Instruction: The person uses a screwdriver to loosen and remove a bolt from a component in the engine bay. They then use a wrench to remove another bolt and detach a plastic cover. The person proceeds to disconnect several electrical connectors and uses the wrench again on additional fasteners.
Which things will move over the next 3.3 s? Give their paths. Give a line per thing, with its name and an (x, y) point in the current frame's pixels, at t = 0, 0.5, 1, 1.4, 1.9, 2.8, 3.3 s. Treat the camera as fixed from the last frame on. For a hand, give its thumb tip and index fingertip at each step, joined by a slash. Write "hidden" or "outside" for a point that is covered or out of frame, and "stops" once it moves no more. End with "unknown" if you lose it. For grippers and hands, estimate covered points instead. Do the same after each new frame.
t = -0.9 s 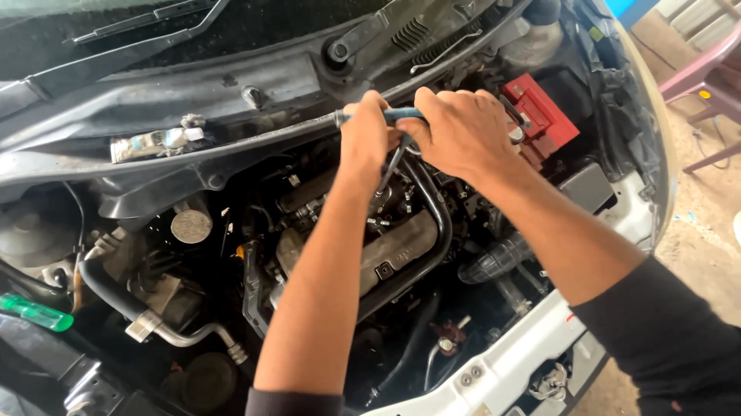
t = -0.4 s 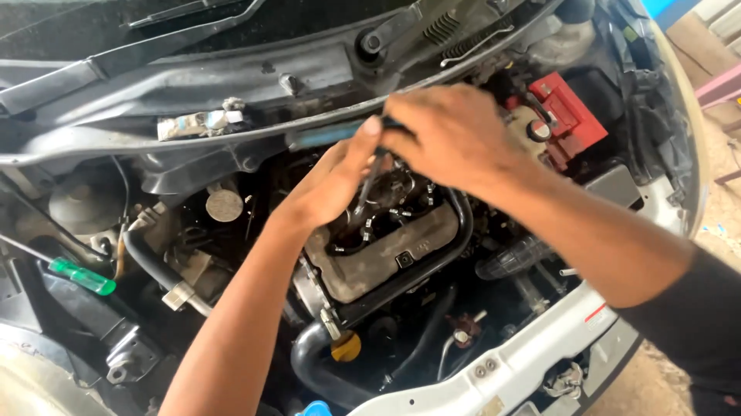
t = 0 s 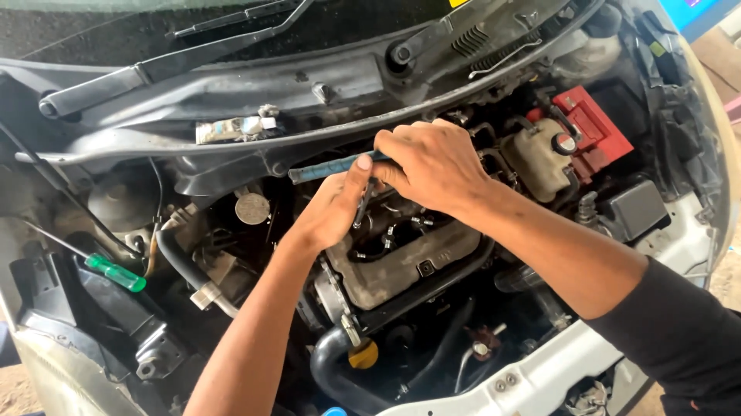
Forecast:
T-handle socket wrench with blue grip: (369, 179) (358, 176) (361, 177) (364, 172) (373, 200) (110, 392) (128, 372)
left hand: (359, 157)/(380, 189) (335, 166)/(357, 164) (336, 159)/(358, 176) (334, 154)/(324, 155) (374, 225)/(352, 184) (112, 389)/(111, 354) (132, 351)/(121, 341)
right hand: (367, 169)/(394, 152) (360, 176)/(373, 154) (363, 172)/(383, 160) (371, 170)/(390, 163) (384, 198)/(410, 177) outside outside

